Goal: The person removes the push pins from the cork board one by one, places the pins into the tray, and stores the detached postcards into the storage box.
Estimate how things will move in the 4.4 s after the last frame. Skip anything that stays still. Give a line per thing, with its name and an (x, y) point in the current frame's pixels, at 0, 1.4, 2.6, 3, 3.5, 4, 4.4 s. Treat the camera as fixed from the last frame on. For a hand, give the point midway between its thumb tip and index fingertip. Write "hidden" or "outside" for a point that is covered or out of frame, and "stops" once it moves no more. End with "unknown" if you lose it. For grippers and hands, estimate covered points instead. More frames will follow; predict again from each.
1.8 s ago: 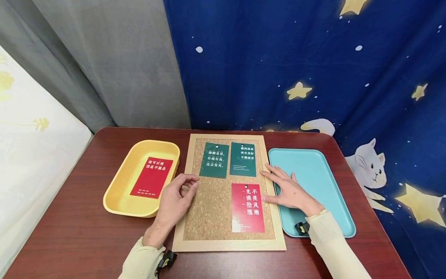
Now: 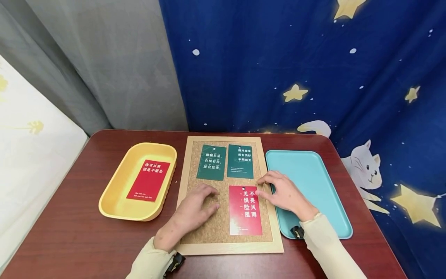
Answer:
left hand: (215, 201) (233, 215) (232, 215) unknown
right hand: (253, 190) (245, 193) (243, 192) stops

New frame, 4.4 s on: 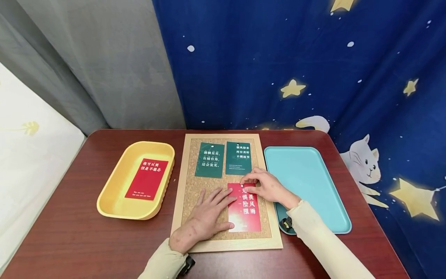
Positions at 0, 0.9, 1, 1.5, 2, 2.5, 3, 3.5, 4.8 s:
right hand: (239, 188) (239, 187) (239, 186) (239, 186) (240, 186) (240, 187) (240, 187) (241, 187) (246, 183)

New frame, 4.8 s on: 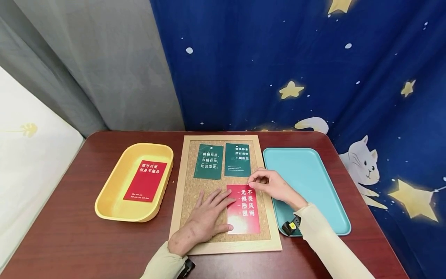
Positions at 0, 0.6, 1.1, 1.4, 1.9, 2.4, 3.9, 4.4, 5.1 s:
small metal push pin: (249, 184) (255, 182) (261, 180) (264, 179) (270, 179) (271, 179) hidden hidden hidden
right hand: (245, 184) (252, 182) (257, 180) (261, 179) (267, 178) (268, 178) (253, 185) stops

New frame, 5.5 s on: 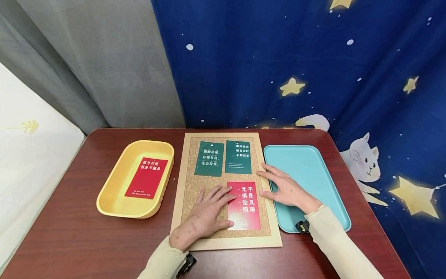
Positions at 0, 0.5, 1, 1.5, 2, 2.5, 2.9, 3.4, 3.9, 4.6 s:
red postcard with large white Chinese characters: (244, 205) (244, 205) (244, 205) (244, 205) (242, 206) (242, 208) (242, 208) (242, 207) (241, 203) (237, 194)
left hand: (231, 210) (231, 209) (229, 200) (229, 197) (229, 197) (228, 199) (229, 200) (230, 199) (229, 195) (224, 187)

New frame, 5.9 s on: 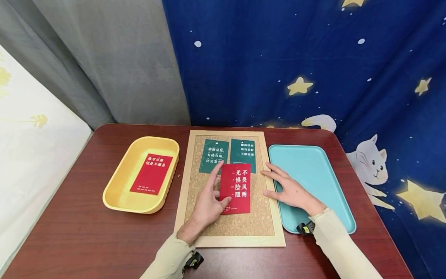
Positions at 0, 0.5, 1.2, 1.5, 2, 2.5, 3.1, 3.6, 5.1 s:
red postcard with large white Chinese characters: (235, 188) (232, 187) (224, 184) (220, 181) (216, 179) (209, 175) (200, 170) (194, 167) (180, 162)
left hand: (224, 181) (221, 179) (212, 176) (209, 175) (203, 174) (197, 172) (187, 167) (180, 164) (165, 159)

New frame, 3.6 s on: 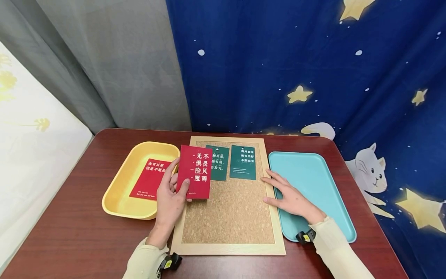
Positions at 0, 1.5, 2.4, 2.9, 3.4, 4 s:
red postcard with large white Chinese characters: (194, 172) (180, 167) (169, 165) (161, 163) (154, 164) (150, 168)
left hand: (181, 169) (166, 164) (153, 164) (144, 162) (137, 163) (133, 164)

